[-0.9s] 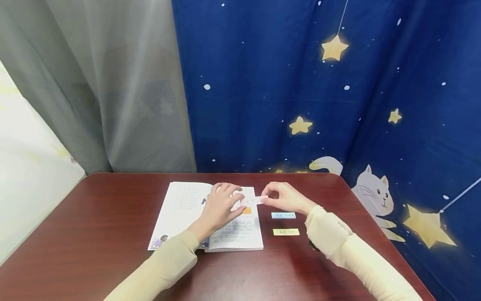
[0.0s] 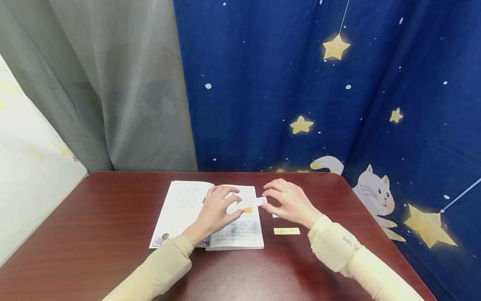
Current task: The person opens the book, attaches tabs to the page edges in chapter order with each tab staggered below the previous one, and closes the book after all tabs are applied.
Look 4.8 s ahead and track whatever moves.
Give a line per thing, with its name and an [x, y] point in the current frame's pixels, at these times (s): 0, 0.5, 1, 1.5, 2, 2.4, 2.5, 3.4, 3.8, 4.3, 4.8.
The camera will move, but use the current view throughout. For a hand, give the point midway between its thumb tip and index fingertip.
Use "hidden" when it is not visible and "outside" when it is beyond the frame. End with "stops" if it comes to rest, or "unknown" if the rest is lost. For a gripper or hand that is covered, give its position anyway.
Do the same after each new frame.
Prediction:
pink sticky tab pad: [253, 202] [250, 206] [249, 207] [248, 208] [248, 207] [248, 208] [248, 209] [248, 208] [249, 213] [246, 210] [245, 210]
right hand: [258, 202] [257, 205] [258, 206] [258, 207] [256, 206] [255, 209] [254, 210] [255, 208] [252, 209] stops

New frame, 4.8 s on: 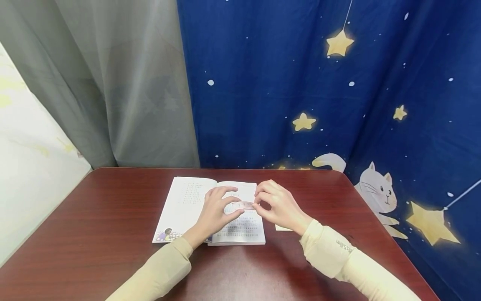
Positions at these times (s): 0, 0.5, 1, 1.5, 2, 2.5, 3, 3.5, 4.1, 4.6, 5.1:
pink sticky tab pad: [247, 207] [248, 207] [245, 208] [245, 210] [249, 201] [269, 191] [285, 193] [289, 197] [286, 197] [286, 200] [282, 200]
pink sticky tab with writing: [249, 205] [248, 205] [246, 205] [245, 205] [262, 199] [288, 187] [304, 186] [310, 188] [309, 192] [304, 191] [292, 186]
left hand: [238, 208] [239, 206] [241, 204] [240, 204] [243, 200] [264, 191] [280, 193] [281, 196] [277, 201] [275, 196] [260, 183]
right hand: [251, 205] [250, 209] [248, 212] [246, 218] [269, 199] [297, 189] [314, 189] [319, 191] [319, 195] [315, 194] [301, 189]

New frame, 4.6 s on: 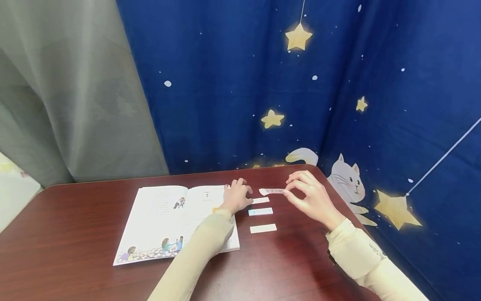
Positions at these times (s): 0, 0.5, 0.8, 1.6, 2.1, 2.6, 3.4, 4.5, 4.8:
pink sticky tab with writing: [271, 191] [259, 188] [248, 186] [236, 185] [236, 191] [235, 193] stops
left hand: [248, 198] [230, 186] [214, 186] [214, 188] [217, 194] [220, 200] unknown
right hand: [282, 194] [268, 189] [256, 187] [242, 184] [241, 190] [240, 192] [240, 194] stops

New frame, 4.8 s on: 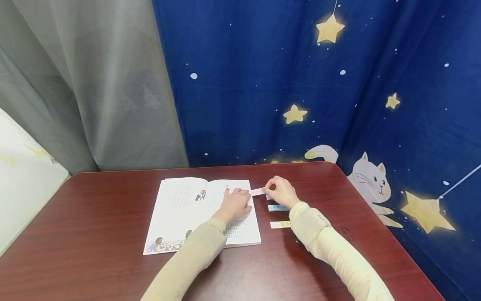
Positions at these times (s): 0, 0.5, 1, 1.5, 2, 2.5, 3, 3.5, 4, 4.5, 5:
left hand: [246, 201] [247, 201] [248, 201] [249, 202] [246, 202] [243, 200] [249, 203] [248, 204] [245, 209] [221, 201] [222, 213]
right hand: [261, 191] [264, 192] [265, 193] [266, 192] [270, 187] [272, 186] [268, 189] [266, 189] [262, 186] [261, 185] [249, 202]

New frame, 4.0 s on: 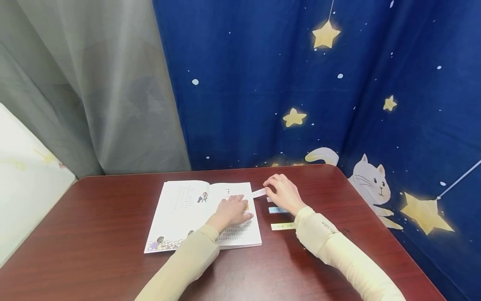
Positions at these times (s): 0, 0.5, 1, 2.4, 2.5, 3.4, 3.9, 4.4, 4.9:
pink sticky tab with writing: [259, 193] [259, 193] [259, 193] [259, 193] [259, 193] [259, 193] [257, 196] [246, 179] [171, 172]
left hand: [245, 210] [221, 202] [223, 214] [217, 242] [218, 243] [214, 239] [212, 234] [205, 224] [189, 214]
right hand: [261, 188] [260, 187] [249, 203] [250, 223] [251, 223] [249, 229] [249, 226] stops

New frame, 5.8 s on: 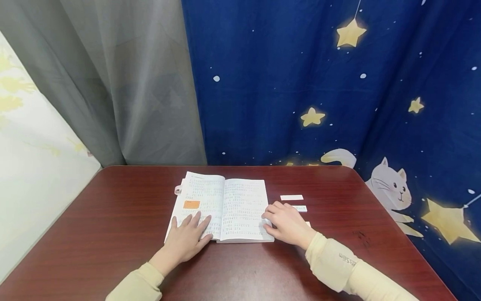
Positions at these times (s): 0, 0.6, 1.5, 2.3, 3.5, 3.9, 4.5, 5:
left hand: [206, 226] [184, 207] [182, 202] [191, 206] [238, 235] [237, 231] [230, 228] [233, 227]
right hand: [259, 223] [258, 224] [259, 224] [257, 233] [259, 235] [261, 236] [260, 234] [264, 234]

